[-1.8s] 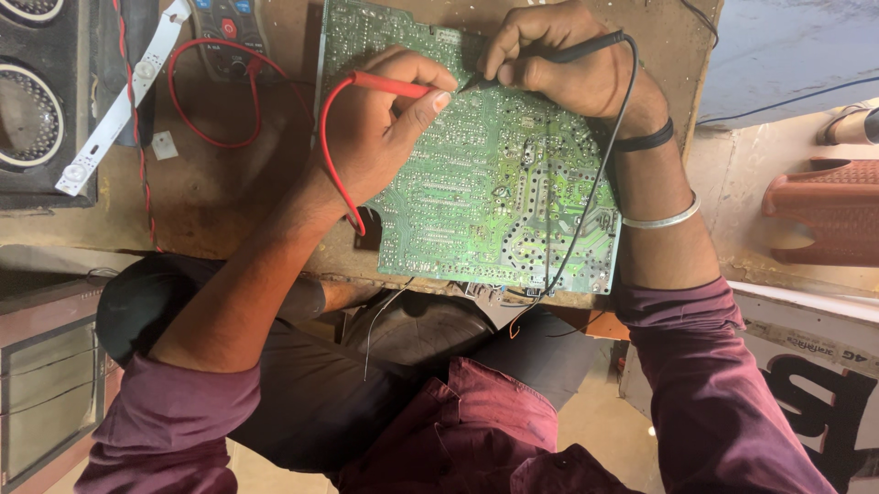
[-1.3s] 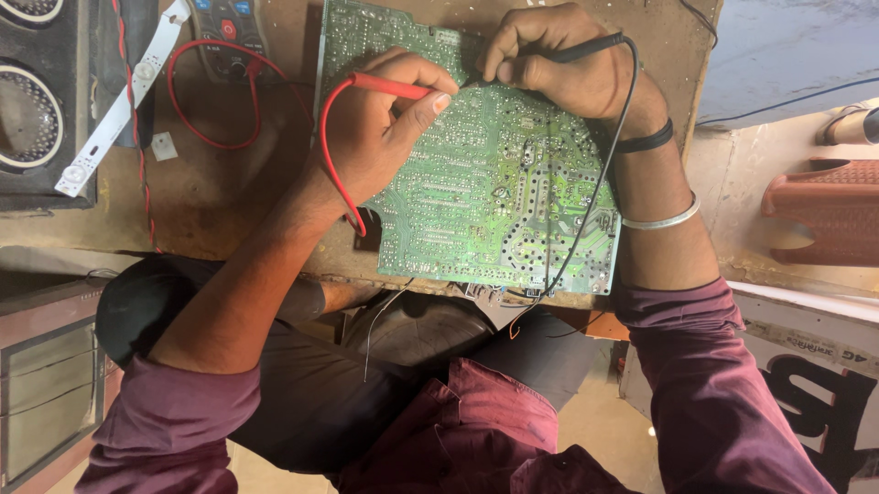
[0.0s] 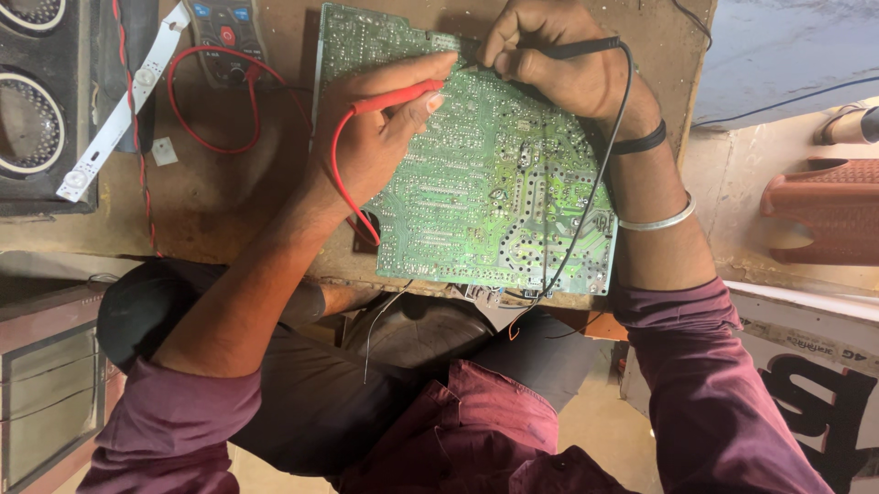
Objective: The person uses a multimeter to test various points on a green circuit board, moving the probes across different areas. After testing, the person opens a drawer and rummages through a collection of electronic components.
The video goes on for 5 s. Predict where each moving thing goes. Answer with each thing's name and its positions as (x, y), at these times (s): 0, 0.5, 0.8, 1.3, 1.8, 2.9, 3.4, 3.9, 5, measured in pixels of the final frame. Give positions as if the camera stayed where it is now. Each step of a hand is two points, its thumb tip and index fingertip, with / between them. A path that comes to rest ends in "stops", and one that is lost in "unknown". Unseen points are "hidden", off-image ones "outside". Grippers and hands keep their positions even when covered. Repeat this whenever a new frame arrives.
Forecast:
left hand: (441, 98)/(451, 56) (437, 96)/(427, 70) (428, 96)/(422, 81) (427, 95)/(419, 82) (427, 97)/(420, 84) (430, 99)/(421, 89) (430, 101)/(422, 88) (428, 101)/(420, 89) (419, 101)/(416, 87)

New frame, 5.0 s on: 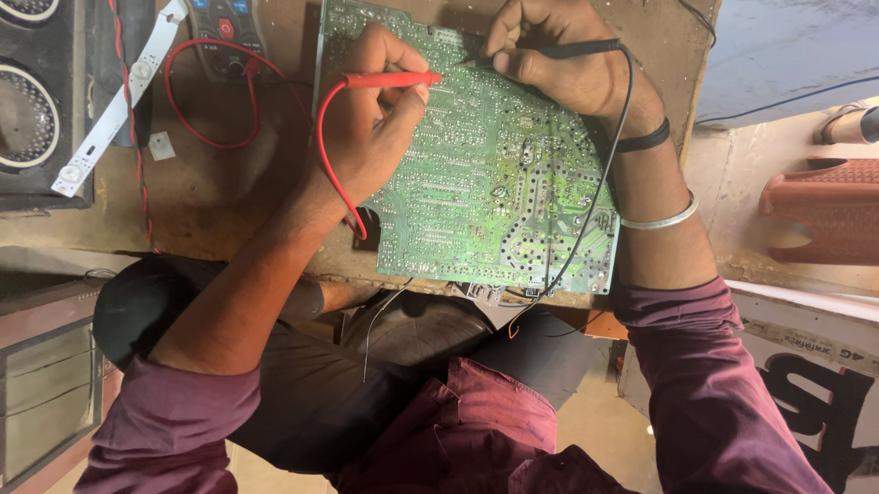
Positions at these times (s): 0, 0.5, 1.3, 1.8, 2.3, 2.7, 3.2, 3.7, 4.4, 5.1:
red multimeter probe: (393, 80) (387, 77) (385, 79) (388, 83) (398, 77) (397, 75) (406, 68) (408, 56) (409, 62) (409, 66)
black multimeter probe: (549, 52) (547, 50) (544, 58) (545, 63) (568, 61) (576, 72) (586, 70) (587, 50) (566, 46) (570, 55)
left hand: (420, 90)/(417, 74) (411, 79)/(409, 72) (412, 82)/(408, 77) (415, 86)/(413, 79) (427, 85)/(418, 75) (432, 85)/(424, 64) (441, 80)/(431, 66) (446, 69)/(439, 54) (436, 70)/(432, 61) (437, 73)/(431, 63)
right hand: (499, 66)/(498, 60) (494, 64)/(496, 51) (491, 73)/(495, 61) (490, 77)/(496, 67) (514, 78)/(514, 61) (529, 89)/(524, 71) (535, 88)/(532, 71) (537, 70)/(535, 52) (517, 63)/(516, 47) (516, 67)/(517, 51)

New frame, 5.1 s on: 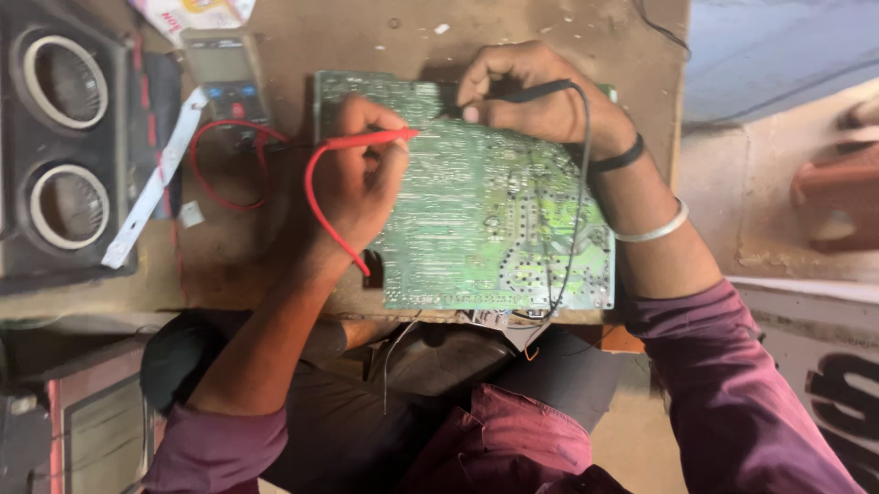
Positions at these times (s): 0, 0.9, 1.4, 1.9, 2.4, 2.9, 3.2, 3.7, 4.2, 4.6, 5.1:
black multimeter probe: (511, 96) (536, 112) (538, 112) (547, 107) (522, 87) (510, 78) (508, 78) (504, 75) stops
left hand: (396, 138)/(389, 130) (411, 145)/(398, 140) (413, 141)/(400, 133) (419, 137)/(408, 129) (409, 126)/(403, 119) (398, 118)/(392, 112) (397, 120)/(390, 116) (396, 119)/(390, 113) (395, 121)/(392, 113) stops
right hand: (466, 117)/(464, 104) (491, 132)/(486, 122) (489, 134)/(485, 120) (494, 130)/(491, 117) (478, 106)/(473, 93) (467, 101)/(462, 88) (464, 101)/(462, 89) (463, 93)/(460, 83) stops

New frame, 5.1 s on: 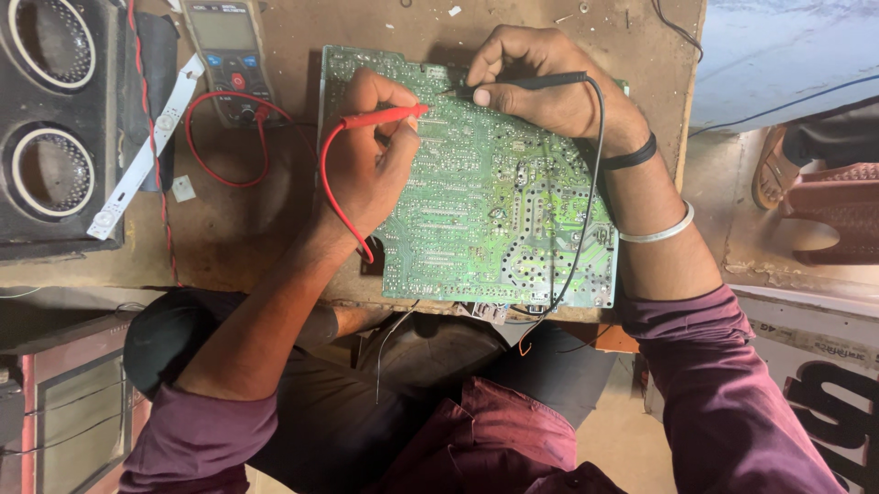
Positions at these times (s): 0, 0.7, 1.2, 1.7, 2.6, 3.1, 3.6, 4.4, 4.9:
red multimeter probe: (385, 115) (375, 102) (377, 95) (380, 100) (416, 113) (410, 130) (412, 122) (413, 101) (453, 87)
black multimeter probe: (525, 84) (528, 74) (525, 75) (521, 79) (564, 97) (588, 144) (590, 154) stops
left hand: (407, 122)/(406, 110) (402, 101)/(402, 89) (400, 99)/(409, 71) (402, 103)/(411, 79) (438, 110)/(455, 90) (436, 138)/(436, 117) (443, 130)/(445, 108) (439, 116)/(444, 93) (432, 131)/(435, 109)
right hand: (477, 101)/(479, 88) (487, 83)/(495, 68) (486, 90)/(487, 78) (484, 91)/(487, 82) (519, 109)/(520, 96) (514, 142)/(524, 121) (574, 225)/(558, 203) (571, 249)/(569, 217) (630, 348)/(658, 301)

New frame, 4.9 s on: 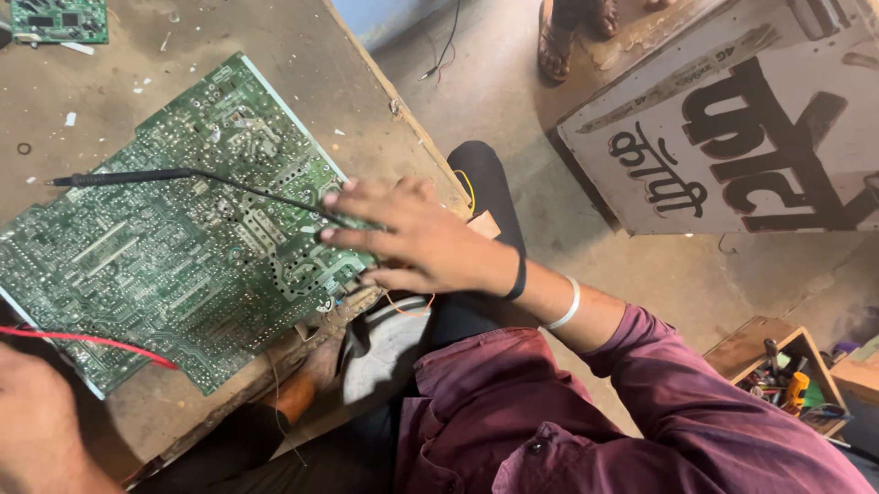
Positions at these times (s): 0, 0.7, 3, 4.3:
large green circuit board: (190, 231) (190, 231) (151, 265) (118, 238)
left hand: (28, 341)/(10, 322) (87, 328)/(54, 306) (119, 387)/(62, 401) (288, 433)/(242, 444)
right hand: (367, 282)/(332, 237) outside (432, 182)/(427, 151) (320, 391)/(324, 370)

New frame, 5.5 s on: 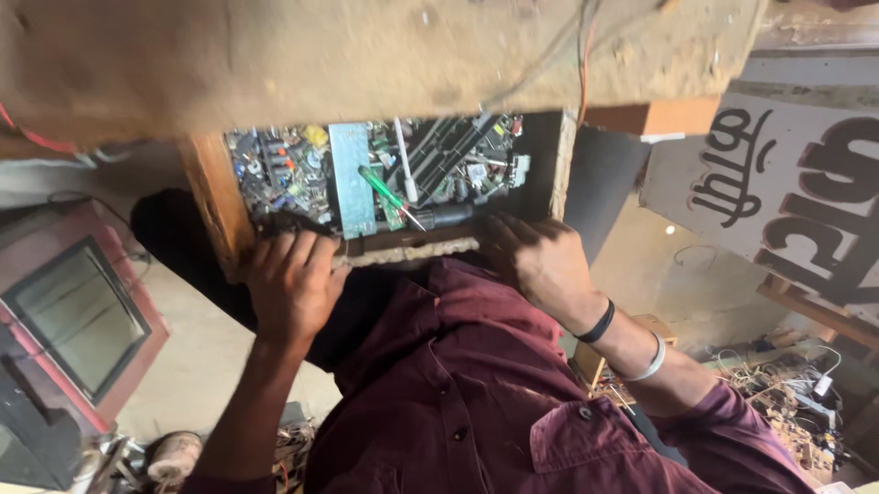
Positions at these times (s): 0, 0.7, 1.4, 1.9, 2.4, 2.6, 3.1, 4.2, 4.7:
gray ribbed plastic piece: (446, 151) (446, 151) (432, 214) (421, 260) (396, 257) (406, 270) (391, 251) (386, 261) (386, 261)
left hand: (347, 269)/(332, 256) (353, 291)/(341, 280) (423, 243)/(398, 188) (363, 198)/(350, 171) (385, 187)/(382, 152) (422, 194)/(419, 161) (357, 135)/(366, 115) (217, 153)/(182, 156) (322, 99)/(252, 45)
right hand: (492, 249)/(489, 218) (488, 281)/(486, 254) (392, 227)/(395, 159) (466, 299)/(458, 254) (443, 290)/(430, 244) (448, 299)/(430, 265) (459, 294)/(441, 266) (536, 227)/(560, 227) (535, 240)/(558, 236)

